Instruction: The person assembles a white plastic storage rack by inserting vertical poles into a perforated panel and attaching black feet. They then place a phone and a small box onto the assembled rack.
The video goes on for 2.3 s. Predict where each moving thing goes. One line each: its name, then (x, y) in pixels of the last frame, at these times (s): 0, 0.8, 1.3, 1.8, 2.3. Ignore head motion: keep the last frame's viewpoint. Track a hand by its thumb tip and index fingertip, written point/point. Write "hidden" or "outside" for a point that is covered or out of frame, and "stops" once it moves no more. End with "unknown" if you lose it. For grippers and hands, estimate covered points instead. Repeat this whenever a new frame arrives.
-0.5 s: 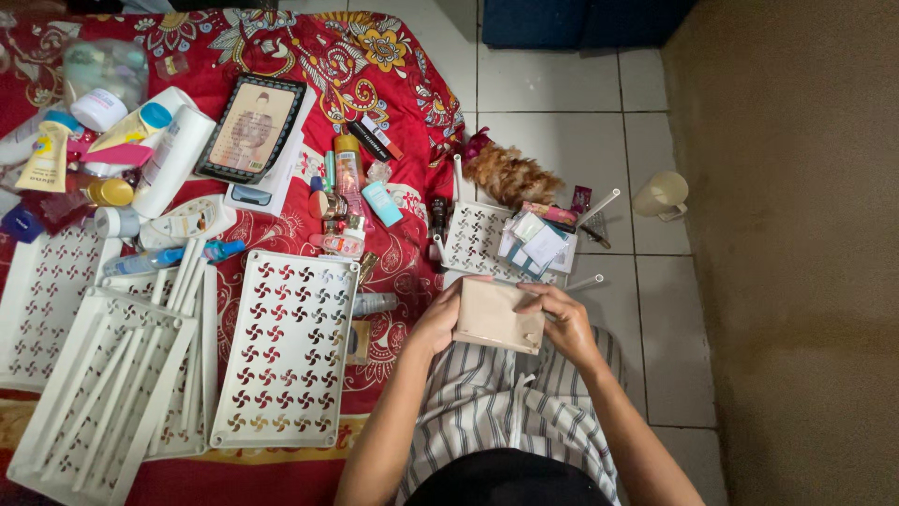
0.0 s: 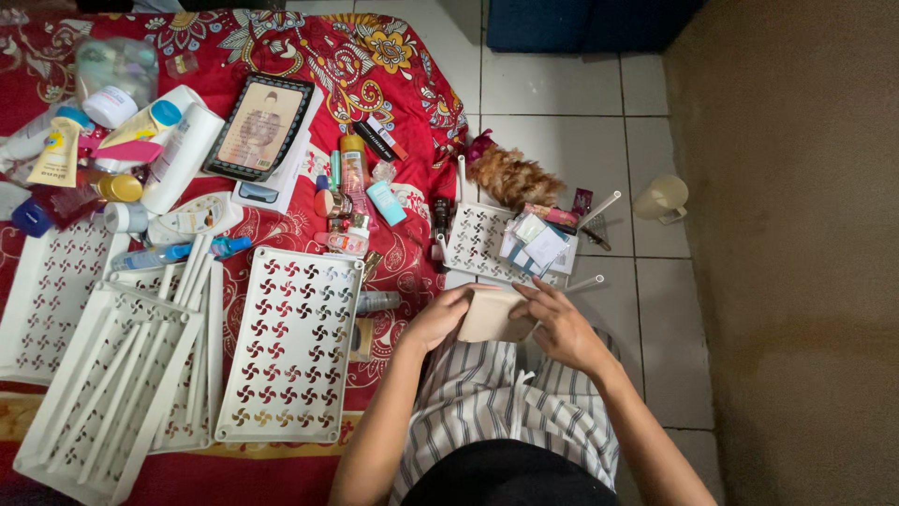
beige wallet: (494, 315) (505, 326) (513, 330) (505, 329) (499, 326)
left hand: (475, 298)/(492, 292) (492, 302)/(508, 301) (504, 324)/(511, 290) (494, 306)/(502, 302) (482, 291)/(486, 292)
right hand: (535, 327)/(522, 316) (515, 310)/(523, 298) (512, 308)/(516, 299) (514, 309)/(521, 301) (515, 315)/(525, 305)

